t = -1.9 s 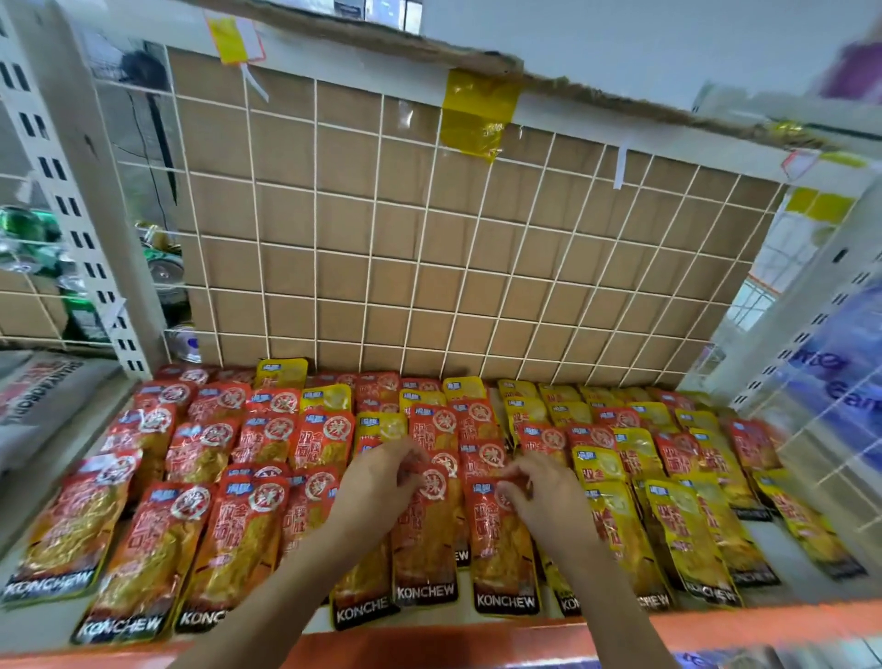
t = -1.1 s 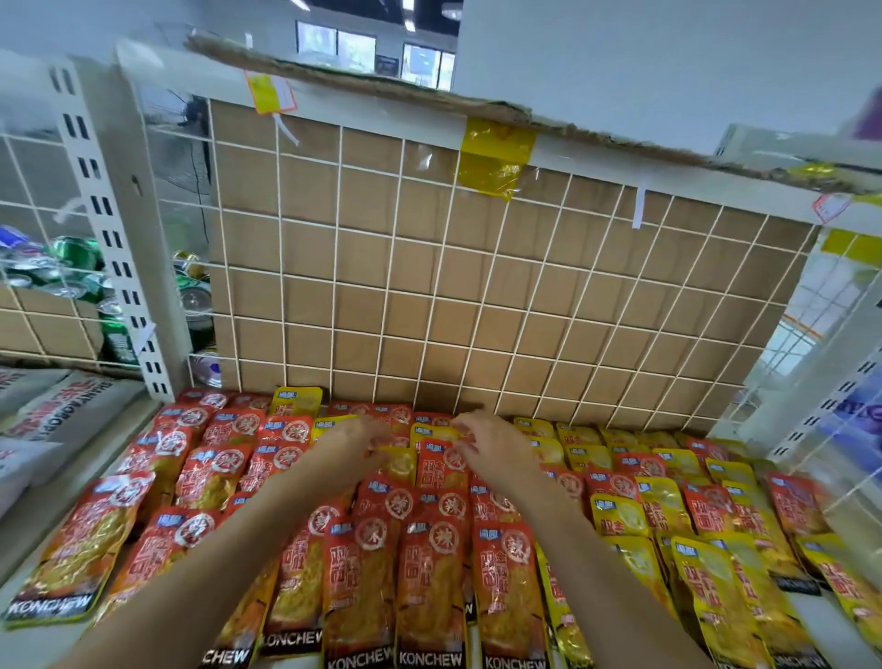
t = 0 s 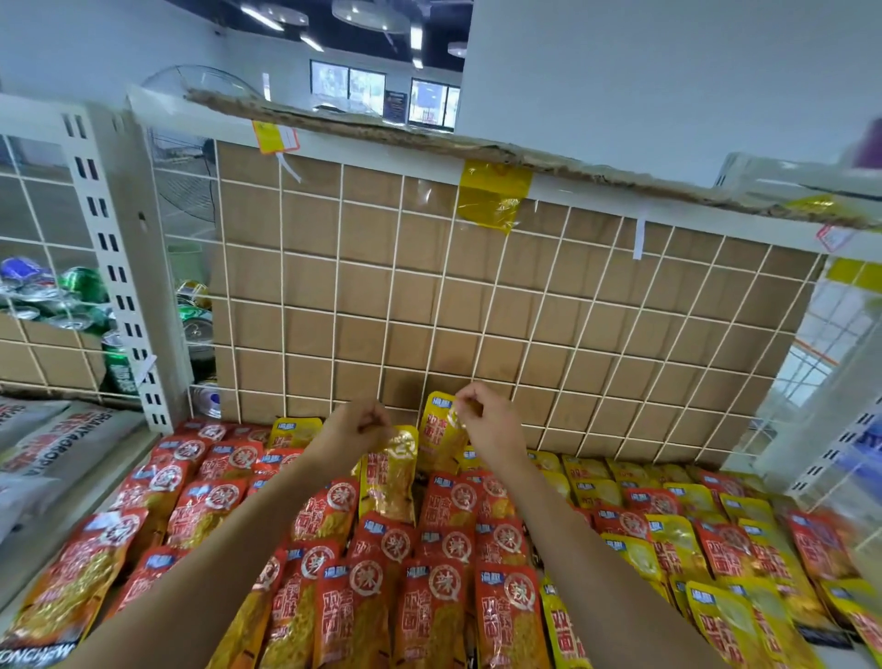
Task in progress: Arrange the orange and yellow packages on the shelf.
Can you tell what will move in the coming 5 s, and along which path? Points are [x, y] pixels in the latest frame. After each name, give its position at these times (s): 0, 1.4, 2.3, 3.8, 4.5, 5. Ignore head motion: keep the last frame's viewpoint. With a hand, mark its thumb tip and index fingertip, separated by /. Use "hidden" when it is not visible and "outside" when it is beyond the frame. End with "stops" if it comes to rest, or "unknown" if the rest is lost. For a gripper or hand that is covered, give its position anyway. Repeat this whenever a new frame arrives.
yellow snack packet: [389, 473] [486, 548] [855, 644] outside stops
yellow snack packet: [441, 433] outside outside outside stops
orange snack packet: [728, 549] [728, 549] hidden [733, 548] [736, 527] [704, 481]
orange snack packet: [819, 548] [819, 548] [819, 548] [813, 549] [814, 525] [843, 495]
left hand: [386, 433]/[388, 432] [482, 470]/[484, 474] [789, 564]/[809, 560] [741, 564]/[707, 498] [725, 519]/[702, 480] [699, 453]/[685, 443]
right hand: [455, 402]/[452, 403] [847, 639]/[854, 648] outside [807, 554]/[830, 546] [808, 512]/[810, 498] [849, 473]/[856, 458]

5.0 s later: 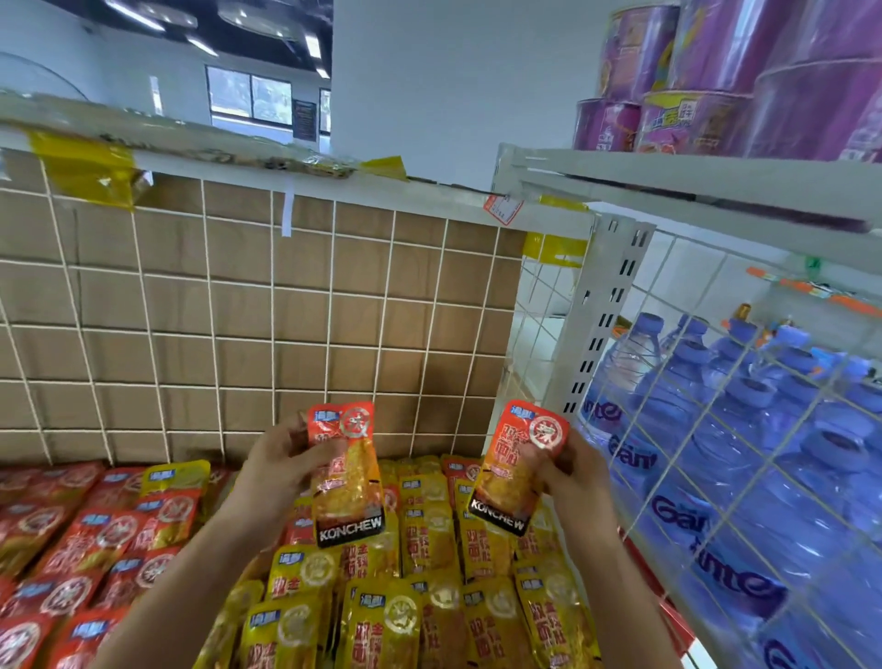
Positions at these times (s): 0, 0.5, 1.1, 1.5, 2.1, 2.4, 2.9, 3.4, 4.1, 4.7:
orange snack packet: [345, 473] [134, 576] outside outside outside outside outside outside outside hidden
orange snack packet: [517, 468] [456, 529] [229, 577] [26, 618] outside outside outside outside outside hidden
yellow snack packet: [175, 477] [175, 477] [175, 477] [175, 477] [175, 477] [175, 477] [175, 477] [175, 477] [175, 477] [203, 479]
left hand: [355, 443]/[350, 434] [158, 530]/[148, 516] outside outside outside outside outside outside outside outside
right hand: [521, 445]/[527, 429] [455, 502]/[467, 510] [231, 539]/[254, 528] [56, 579]/[59, 559] outside outside outside outside [3, 534]/[60, 495] [189, 472]/[226, 467]

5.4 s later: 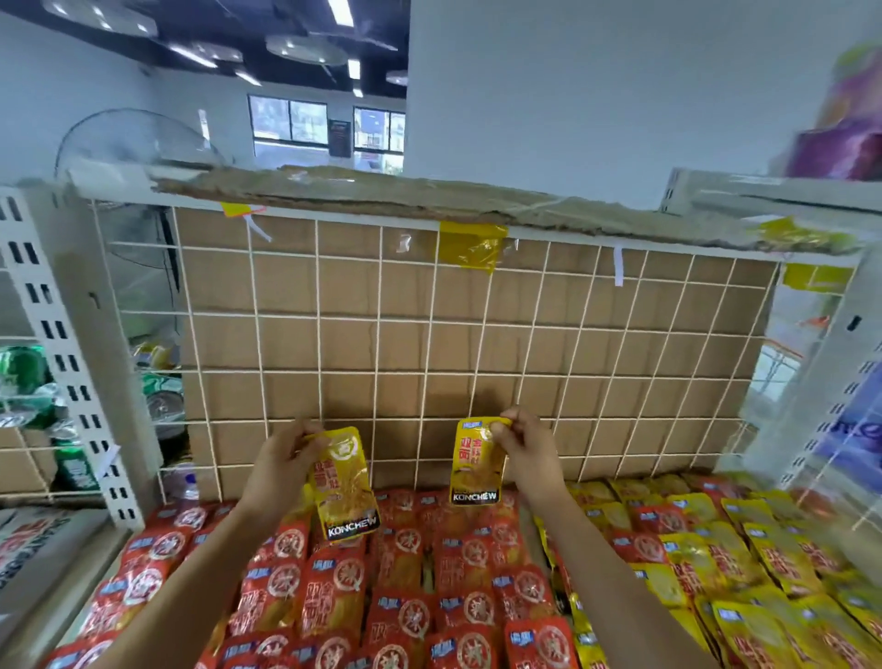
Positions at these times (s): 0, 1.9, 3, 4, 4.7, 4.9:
yellow snack packet: [342, 483] outside outside hidden hidden hidden
yellow snack packet: [478, 461] outside [876, 668] hidden hidden hidden
orange snack packet: hidden [657, 519] [657, 519] [657, 519] [666, 510] [676, 496]
left hand: [321, 439]/[328, 446] [523, 570]/[510, 561] [785, 588]/[806, 583] [637, 546]/[604, 514] [638, 546]/[641, 529] [636, 527]/[646, 522]
right hand: [492, 426]/[496, 429] [878, 652]/outside [841, 593]/[849, 588] [659, 509]/[650, 492] [660, 491]/[665, 491] [672, 468]/[673, 470]

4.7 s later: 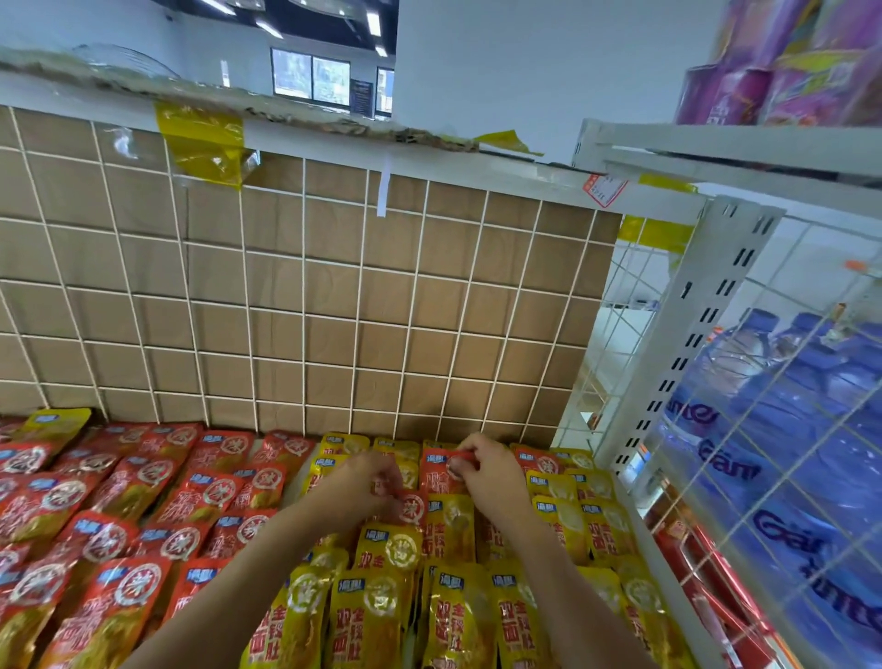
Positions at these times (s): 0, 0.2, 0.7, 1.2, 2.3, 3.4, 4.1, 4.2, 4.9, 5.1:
orange snack packet: [401, 509] [401, 503] [392, 433] [279, 523] outside [6, 628] stops
orange snack packet: [444, 472] [454, 458] [504, 425] [553, 542] [114, 632] [42, 659] [25, 642] stops
yellow snack packet: [52, 426] [52, 426] [52, 426] [52, 426] [52, 426] [52, 426] [64, 427] [66, 427] outside outside
left hand: [404, 504]/[403, 487] [407, 485]/[408, 479] [383, 377]/[382, 375] [293, 435]/[294, 439] outside outside [67, 434]/[50, 408] [70, 432]/[50, 406] outside outside
right hand: [448, 452]/[454, 454] [463, 430]/[466, 432] [522, 380]/[527, 384] [551, 464]/[552, 473] [199, 533]/[178, 538] [128, 555]/[175, 524] [111, 503]/[152, 459] [113, 500]/[153, 456] [130, 510]/[164, 476] [131, 511]/[164, 485]

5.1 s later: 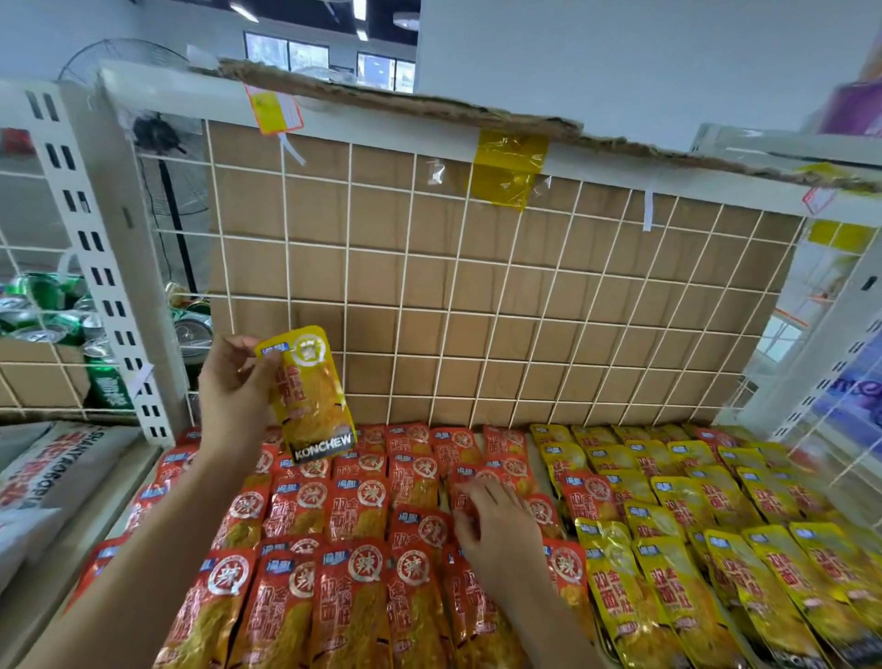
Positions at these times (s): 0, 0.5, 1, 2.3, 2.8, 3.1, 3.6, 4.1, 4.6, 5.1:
yellow snack packet: [309, 393] [341, 520] [520, 536] [706, 592] [699, 579] stops
orange snack packet: [588, 495] [588, 495] [588, 495] [588, 495] [588, 495] [588, 495] [582, 498] [587, 470] [603, 439] [614, 449]
left hand: [275, 350]/[264, 352] [329, 449]/[331, 433] [520, 486]/[502, 435] [788, 588]/[678, 500] [611, 499]/[564, 449] [615, 503]/[564, 450] [593, 494]/[573, 468] [580, 431]/[581, 432] [584, 393]/[584, 395] [595, 405]/[598, 403]
right hand: [453, 502]/[451, 478] [465, 500]/[456, 481] [632, 530]/[618, 507] [741, 535]/[715, 524] [763, 540]/[712, 507] [754, 528]/[715, 519] [738, 535]/[721, 529] [750, 471]/[743, 445] [709, 436]/[705, 425] [717, 414]/[716, 413]

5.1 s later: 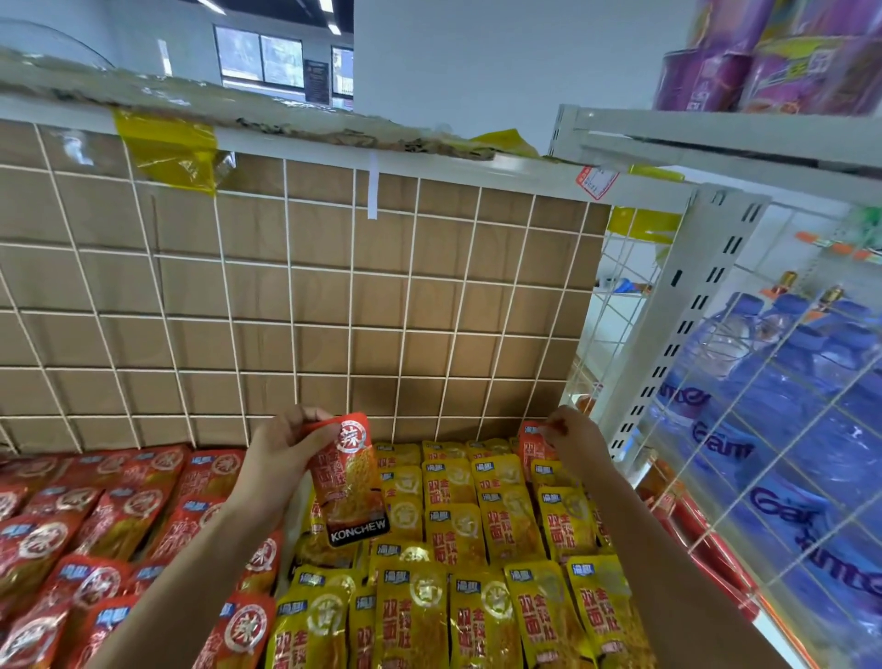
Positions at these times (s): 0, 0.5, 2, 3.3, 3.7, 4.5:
orange snack packet: [347, 479] [331, 473] outside outside hidden hidden
orange snack packet: [537, 447] [543, 424] [207, 588] outside hidden hidden
left hand: [336, 426]/[338, 424] [312, 418]/[311, 419] outside outside outside outside
right hand: [540, 427]/[543, 425] [552, 394]/[556, 398] [216, 500]/[208, 509] outside/[53, 523] outside outside

